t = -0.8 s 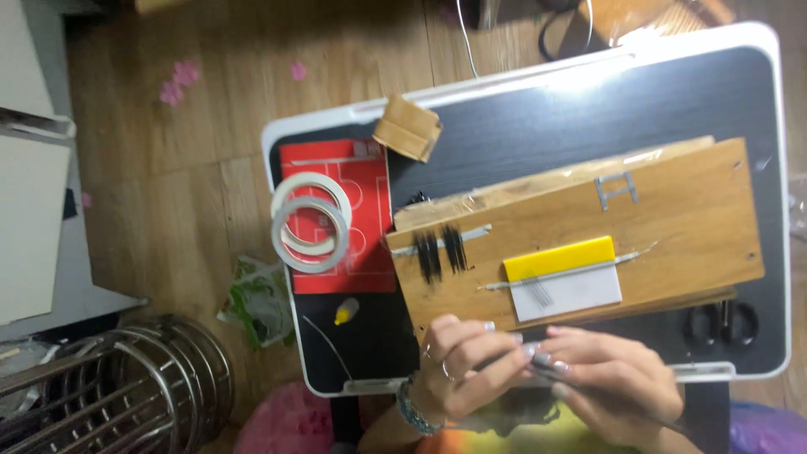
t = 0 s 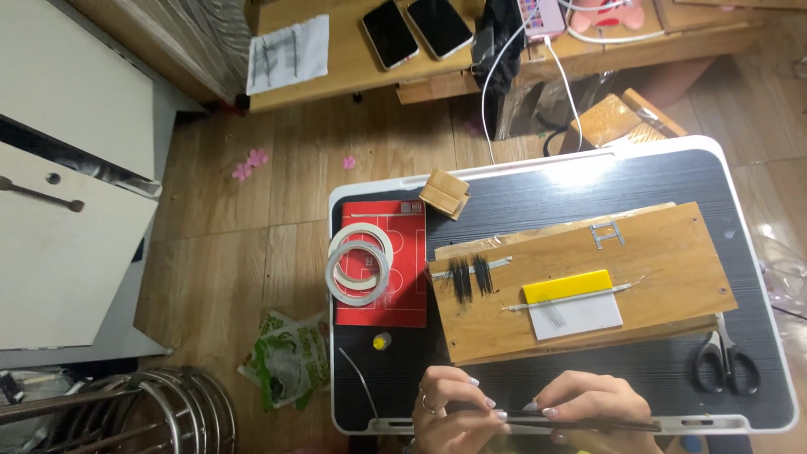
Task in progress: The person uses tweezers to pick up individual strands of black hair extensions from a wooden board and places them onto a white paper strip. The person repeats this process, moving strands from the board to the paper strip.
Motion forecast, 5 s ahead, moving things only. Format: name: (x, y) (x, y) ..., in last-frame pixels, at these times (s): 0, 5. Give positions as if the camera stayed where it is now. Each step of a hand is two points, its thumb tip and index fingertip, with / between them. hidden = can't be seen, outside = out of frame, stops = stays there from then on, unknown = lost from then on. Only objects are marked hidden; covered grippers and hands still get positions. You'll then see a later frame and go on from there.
left hand: (508, 416)/(502, 421) (518, 425)/(518, 429)
right hand: (545, 432)/(546, 420) outside

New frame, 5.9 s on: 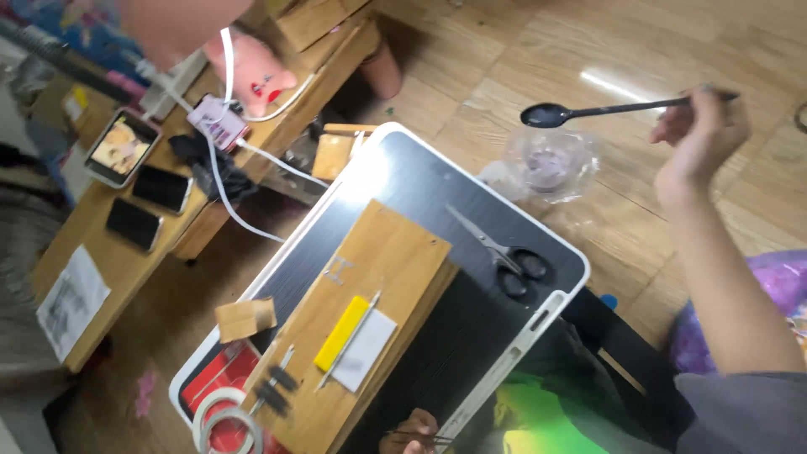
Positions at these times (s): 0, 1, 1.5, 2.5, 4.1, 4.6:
black tweezers: (431, 439) (430, 438) (425, 451) (421, 452) (438, 450) outside
long black plastic spoon: (627, 107) (569, 172) stops
right hand: (692, 92)/(688, 97) (598, 179)/(597, 176) (519, 236)/(524, 211) (530, 347)/(535, 330) (554, 288)/(542, 289) (548, 297)/(543, 287)

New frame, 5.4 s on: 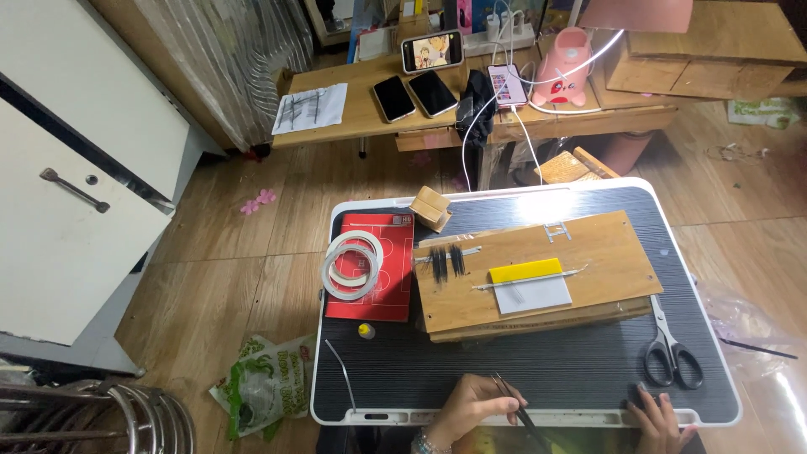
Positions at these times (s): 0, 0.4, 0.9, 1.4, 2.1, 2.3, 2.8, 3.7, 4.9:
black tweezers: (522, 414) (521, 412) (525, 416) (522, 417) (525, 411) (527, 414) (524, 409) hidden (485, 323)
left hand: (518, 401)/(525, 403) (517, 399)/(523, 401) (520, 402)/(524, 405) (518, 408)/(522, 410) (523, 403)/(526, 405) (523, 403)/(527, 403) (517, 396)/(522, 399) (502, 359)/(512, 361) (515, 356)/(507, 354)
right hand: (659, 408)/(633, 389) (635, 415)/(628, 396) (614, 419)/(626, 398) (634, 451)/(618, 443) (560, 426)/(556, 446) (561, 405)/(538, 399) outside (585, 334)/(570, 331) (484, 339)/(487, 310)

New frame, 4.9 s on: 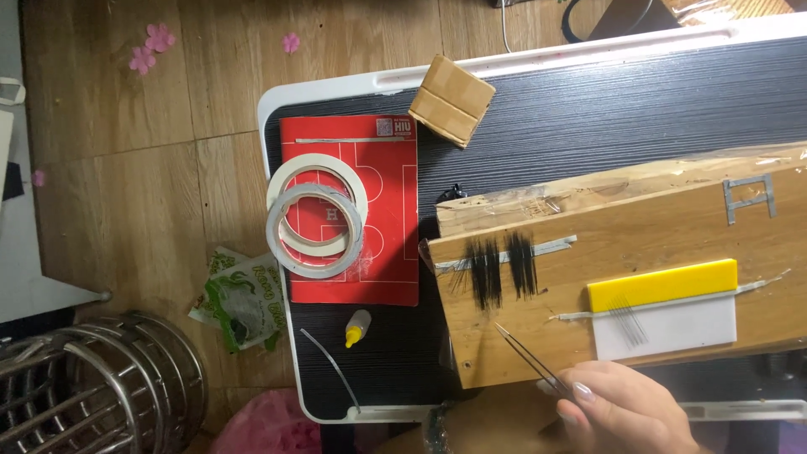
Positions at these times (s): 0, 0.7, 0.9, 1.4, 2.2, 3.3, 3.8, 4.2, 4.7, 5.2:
black tweezers: (567, 393) (610, 408) (689, 414) outside outside outside outside outside (806, 399) outside
left hand: (610, 436)/(598, 436) (631, 422)/(613, 424) (607, 444)/(619, 430) (606, 442)/(613, 418) (612, 440)/(614, 419) (607, 438)/(609, 410) (604, 439)/(607, 411) (603, 437)/(605, 411) (602, 438)/(608, 411) (608, 441)/(610, 411)
right hand: (561, 413)/(576, 380) (624, 419)/(626, 408) (719, 424)/(720, 420) outside outside (803, 382)/(781, 417) (794, 385)/(765, 429) (793, 384)/(761, 432) (794, 385)/(767, 429) outside/(789, 397)

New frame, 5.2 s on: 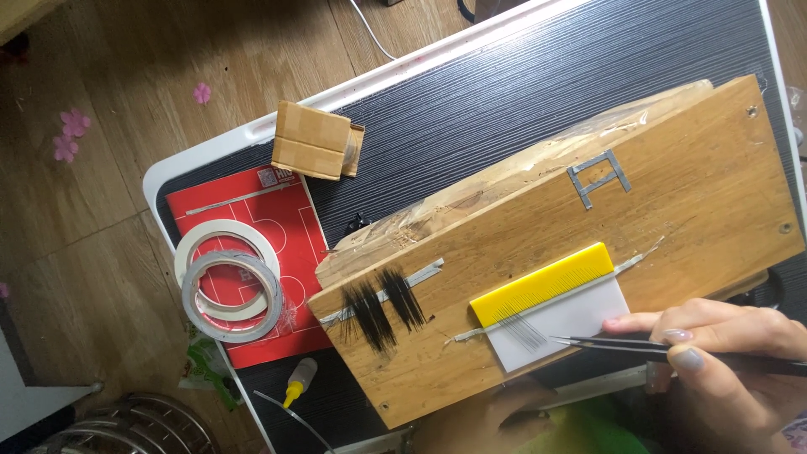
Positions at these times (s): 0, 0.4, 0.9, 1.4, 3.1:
black tweezers: (691, 356) (666, 344) (667, 342) (666, 342) hidden
left hand: (549, 426)/(551, 393) (549, 427)/(552, 397) (549, 426)/(553, 395) (548, 425)/(550, 396) outside
right hand: (686, 350)/(666, 361) (649, 333)/(645, 337) (641, 325)/(632, 350) (647, 333)/(651, 333) (657, 374)/(659, 381)

